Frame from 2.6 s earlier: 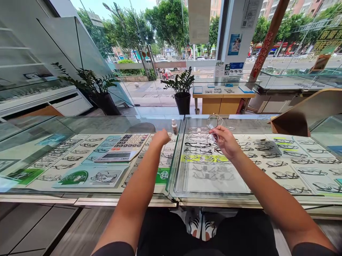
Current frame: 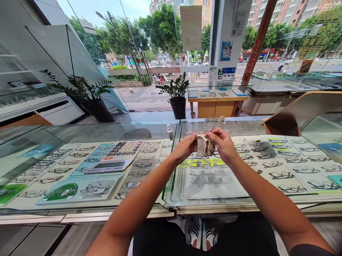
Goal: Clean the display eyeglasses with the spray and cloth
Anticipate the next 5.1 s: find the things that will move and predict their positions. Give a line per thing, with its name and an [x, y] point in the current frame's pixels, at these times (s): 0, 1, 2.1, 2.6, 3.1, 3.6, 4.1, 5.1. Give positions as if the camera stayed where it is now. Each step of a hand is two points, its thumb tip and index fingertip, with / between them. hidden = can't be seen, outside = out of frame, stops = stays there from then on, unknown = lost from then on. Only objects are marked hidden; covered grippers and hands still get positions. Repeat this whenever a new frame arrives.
beige cleaning cloth: [204, 145] [206, 150] [205, 150] [204, 149] [205, 149] [203, 145] [201, 147] [185, 141]
left hand: [199, 133]/[205, 138] [205, 138]/[208, 144] [209, 144]/[210, 140] [206, 141]/[208, 141] [211, 146]/[209, 145] [206, 141]/[208, 140] [205, 141]/[206, 139] [197, 137]/[190, 141]

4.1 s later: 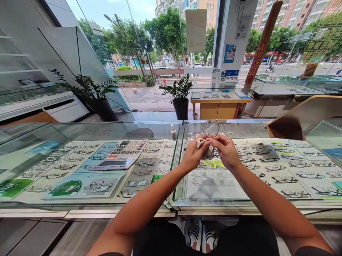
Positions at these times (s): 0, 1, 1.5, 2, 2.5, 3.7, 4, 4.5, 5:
beige cleaning cloth: [205, 148] [189, 142] [194, 146] [176, 111] [171, 109] [167, 104] [169, 105] [170, 104] [184, 111]
round thin metal-frame eyeglasses: [211, 135] [212, 135] [213, 145] [213, 97] [207, 91] [206, 90] [206, 91] [207, 91] [219, 113]
left hand: [210, 142]/[210, 140] [201, 138]/[194, 142] [209, 148]/[203, 130] [208, 109]/[181, 86] [202, 106]/[177, 88] [197, 104]/[180, 88] [198, 103]/[182, 90] [200, 106]/[184, 89] [207, 116]/[199, 95]
right hand: [210, 140]/[210, 141] [216, 135]/[216, 139] [213, 145]/[215, 149] [258, 108]/[234, 94] [223, 113]/[236, 80] [225, 103]/[229, 83] [223, 103]/[226, 86] [224, 105]/[229, 85] [219, 110]/[221, 115]

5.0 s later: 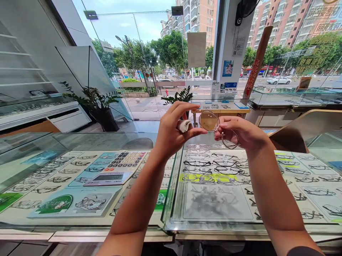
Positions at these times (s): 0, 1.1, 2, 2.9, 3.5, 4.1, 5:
beige cleaning cloth: [184, 126] [193, 120] [192, 123] [195, 123] [196, 121] [195, 120] [189, 119]
round thin metal-frame eyeglasses: [219, 128] [209, 120] [208, 129] [201, 129] [204, 126] [203, 131] [211, 124]
left hand: [207, 130]/[199, 111] [194, 113]/[192, 115] [192, 114]/[195, 117] [203, 118]/[198, 114] [205, 120]/[205, 110] [197, 109]/[202, 117] [192, 110]/[194, 110]
right hand: [219, 125]/[222, 129] [210, 117]/[212, 121] [203, 128]/[206, 131] [201, 130]/[202, 131] [203, 123]/[204, 126] [200, 127]/[200, 130] [211, 121]/[212, 126]

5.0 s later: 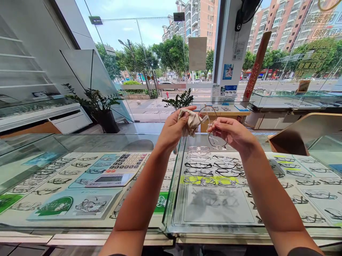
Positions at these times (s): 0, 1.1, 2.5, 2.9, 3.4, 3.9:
beige cleaning cloth: [191, 122] [178, 124] [169, 121] [170, 117] [169, 117] [172, 119]
round thin metal-frame eyeglasses: [212, 127] [216, 120] [209, 107] [208, 105] [206, 106] [206, 107]
left hand: [194, 113]/[196, 112] [208, 131]/[193, 109] [196, 120]/[184, 106] [195, 116]/[184, 105] [195, 115]/[182, 104] [197, 117]/[185, 105]
right hand: [213, 123]/[214, 128] [233, 124]/[224, 116] [228, 119]/[231, 105] [227, 117]/[231, 101] [225, 117]/[229, 102] [223, 117]/[227, 104]

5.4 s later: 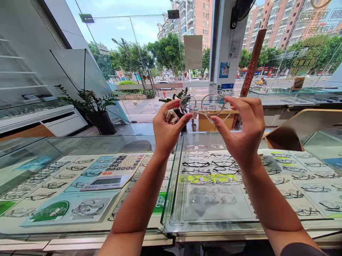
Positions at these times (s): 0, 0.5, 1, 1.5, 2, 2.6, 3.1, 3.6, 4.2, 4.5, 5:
beige cleaning cloth: [172, 117] [168, 120] [167, 121] [167, 120] [170, 122] [189, 137] [192, 141] [168, 131] [165, 145] stops
round thin metal-frame eyeglasses: [199, 106] [198, 102] [199, 103] [199, 104] [205, 107] [211, 110] [212, 109] [212, 116] [220, 153] stops
left hand: [194, 115]/[182, 102] [192, 115]/[170, 99] [192, 114]/[170, 98] [194, 115]/[172, 101] [197, 119]/[175, 103] [197, 113]/[201, 118] [204, 117]/[208, 128] [175, 136]/[169, 143] [171, 152]/[164, 157] [172, 153]/[165, 158] [174, 153]/[164, 159]
right hand: [214, 118]/[222, 98] [219, 115]/[222, 96] [218, 116]/[223, 97] [226, 109]/[222, 99] [229, 104]/[228, 104] [215, 121]/[215, 117] [216, 120]/[217, 118] [223, 121]/[222, 118] [225, 148]/[226, 151] [224, 150]/[226, 152] [225, 151]/[227, 153]

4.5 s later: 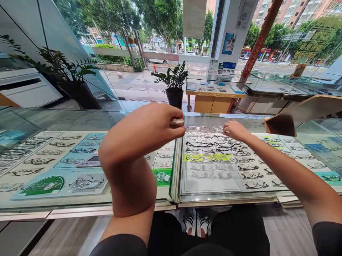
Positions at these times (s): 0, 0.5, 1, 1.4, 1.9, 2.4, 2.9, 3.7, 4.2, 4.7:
beige cleaning cloth: [177, 122] [179, 123] [178, 123] [178, 124] [194, 118] [195, 123] [193, 133] [193, 132] [194, 134] [194, 135]
clear pinkish plastic-frame eyeglasses: [218, 129] [218, 129] [218, 129] [219, 128] [223, 115] [213, 126] [206, 136] [206, 134] [208, 135] [208, 138]
left hand: [184, 130]/[176, 135] [187, 130]/[176, 136] [182, 130]/[175, 135] [181, 133]/[175, 138] [197, 125]/[191, 130] [207, 124]/[202, 130] [206, 133]/[202, 137] [207, 134]/[202, 137] [208, 135]/[202, 140] [208, 137]/[199, 135]
right hand: [224, 133]/[225, 135] [225, 134]/[226, 136] [225, 133]/[226, 135] [222, 128]/[223, 126] [225, 117]/[223, 118] [218, 130]/[212, 128] [211, 139]/[204, 135] [211, 135]/[209, 135] [212, 137]/[211, 138] [215, 134]/[214, 136]

